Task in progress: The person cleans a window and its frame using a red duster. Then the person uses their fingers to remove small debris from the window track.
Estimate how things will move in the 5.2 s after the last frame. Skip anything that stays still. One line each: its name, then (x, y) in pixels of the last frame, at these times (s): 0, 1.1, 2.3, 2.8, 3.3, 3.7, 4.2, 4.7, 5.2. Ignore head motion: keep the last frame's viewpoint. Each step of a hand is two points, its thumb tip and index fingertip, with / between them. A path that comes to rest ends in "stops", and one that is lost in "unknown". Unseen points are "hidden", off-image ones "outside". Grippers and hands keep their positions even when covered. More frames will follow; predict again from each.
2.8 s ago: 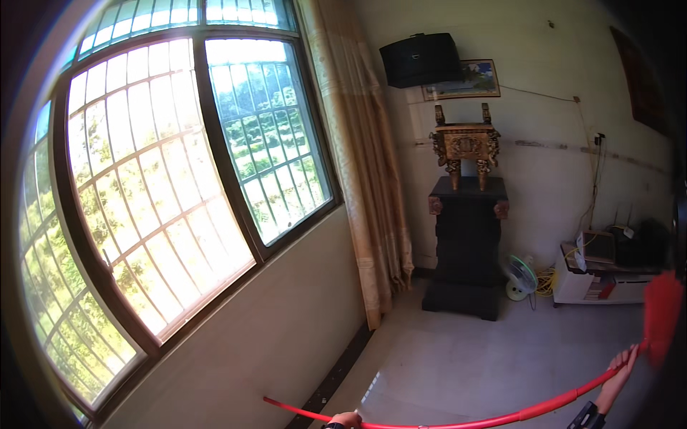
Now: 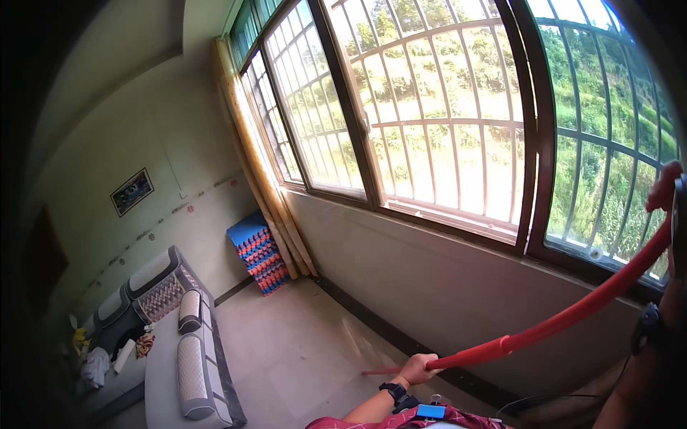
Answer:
red long-handled duster: (505, 345) hidden (342, 276) (331, 301) (289, 368) (317, 353) (326, 374) (267, 419) (301, 384)
clear sliding window pane with dark frame and latch: (612, 139) (619, 123) (611, 169) (579, 156) (559, 155) (542, 141) (479, 134) (482, 135) (476, 112)
left hand: (442, 367)/(433, 366) (416, 340)/(413, 347) (436, 324)/(433, 336) (431, 337)/(430, 350) (414, 368)/(413, 379) (430, 358)/(427, 369) (437, 364)/(433, 375) (397, 391)/(397, 399) (363, 393)/(361, 397)

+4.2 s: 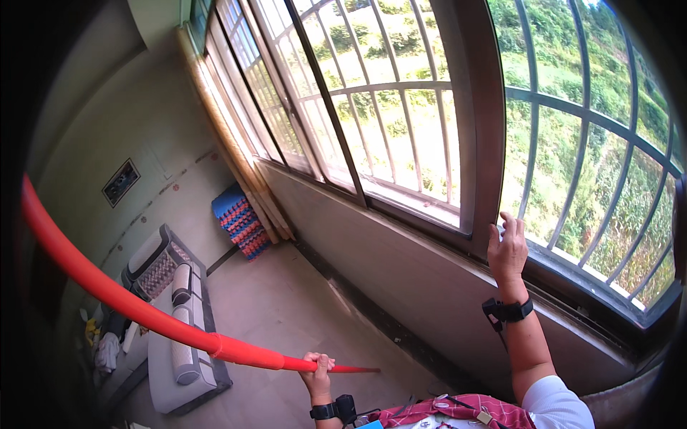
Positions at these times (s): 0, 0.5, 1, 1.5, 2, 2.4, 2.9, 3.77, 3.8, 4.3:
red long-handled duster: (218, 345) (186, 375) (204, 350) (226, 323) (251, 293) (206, 340) (222, 363) (178, 247) (145, 220) hidden
clear sliding window pane with dark frame and latch: (392, 102) (405, 100) (387, 76) (465, 90) (480, 105) (487, 112) (480, 102) (358, 109) stops
left hand: (322, 353)/(321, 361) (291, 368)/(292, 376) (294, 362)/(294, 365) (329, 323)/(329, 333) (342, 329)/(338, 337) (307, 346)/(305, 354) (252, 346)/(253, 354) (244, 267)/(244, 273) (244, 263)/(244, 269) (276, 218)/(275, 222)
right hand: (496, 227)/(505, 212) (483, 233)/(492, 224) (500, 250)/(511, 242) (561, 284)/(573, 274) (614, 307)/(630, 296) (537, 298)/(537, 289) (352, 214)/(345, 203) (304, 170)/(305, 169) (301, 169)/(302, 168) (281, 181)/(280, 178)

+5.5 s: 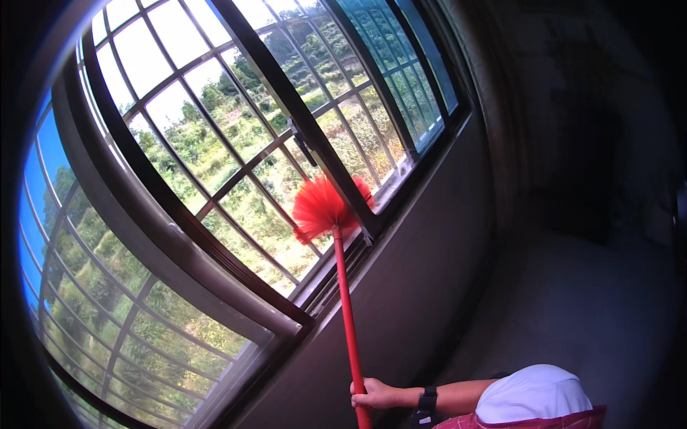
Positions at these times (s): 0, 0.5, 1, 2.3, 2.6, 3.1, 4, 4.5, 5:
red long-handled duster: (353, 359) (286, 311) (281, 317) (285, 299) (275, 319) (256, 327) (251, 313) (250, 282) (245, 281)
clear sliding window pane with dark frame and latch: (349, 86) (349, 86) (349, 86) (353, 64) (349, 79) (335, 84) (316, 87) (337, 90) (323, 94)
left hand: outside (252, 428)/outside (227, 408)/(221, 410) (211, 390)/(209, 398) (204, 408)/(201, 413) (182, 402)/(183, 411) (170, 404)/(171, 411) (174, 368)/(163, 369) unknown
right hand: (350, 397)/(351, 393) (276, 323)/(276, 317) (282, 306)/(280, 302) (348, 190)/(372, 168) (344, 191)/(368, 168) (338, 211)/(352, 196) (333, 219)/(347, 201) (331, 222)/(342, 205) (328, 224)/(341, 206)

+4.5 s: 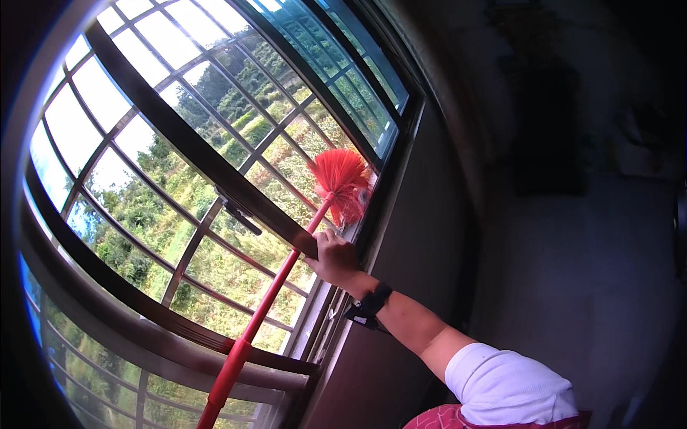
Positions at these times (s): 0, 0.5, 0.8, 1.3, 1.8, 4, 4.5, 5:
red long-handled duster: (243, 345) (237, 347) (234, 348) (233, 413) (285, 360) (192, 387) (231, 366) (214, 365)
clear sliding window pane with dark frame and latch: (274, 118) (257, 128) stops

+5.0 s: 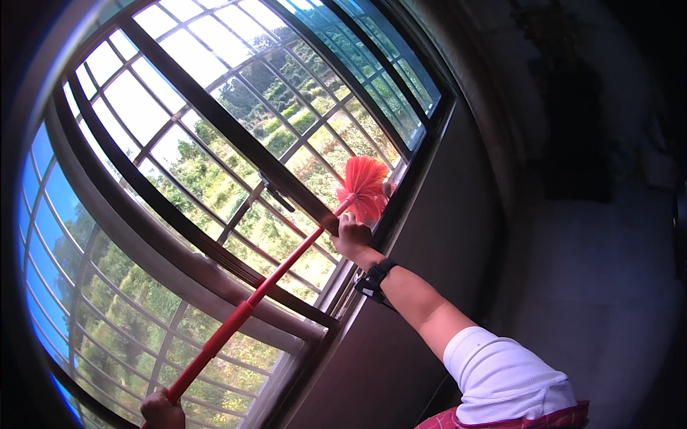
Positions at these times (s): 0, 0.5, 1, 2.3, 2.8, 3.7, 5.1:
red long-handled duster: (246, 308) (290, 321) (241, 319) (221, 367) (256, 347) (266, 329) (266, 296)
left hand: (173, 401)/(165, 404) outside (186, 405)/(178, 404) outside outside (223, 427)/(215, 426) (217, 398)/(208, 397)

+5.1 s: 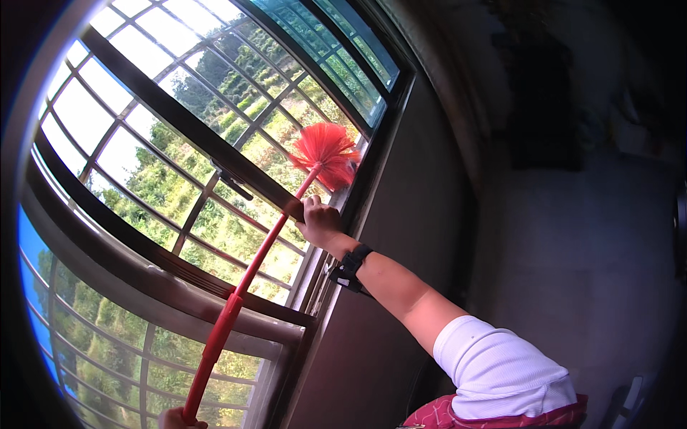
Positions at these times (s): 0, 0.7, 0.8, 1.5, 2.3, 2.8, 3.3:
red long-handled duster: (235, 300) (247, 303) (244, 309) (214, 358) (222, 319) (226, 326) (223, 343)
left hand: (207, 421)/(198, 421) outside outside outside outside outside unknown
right hand: (297, 225)/(305, 205) (299, 221)/(307, 202) (301, 219)/(310, 202) (302, 221)/(311, 203) (220, 342)/(210, 328) (224, 348)/(217, 331) (207, 393)/(212, 388)

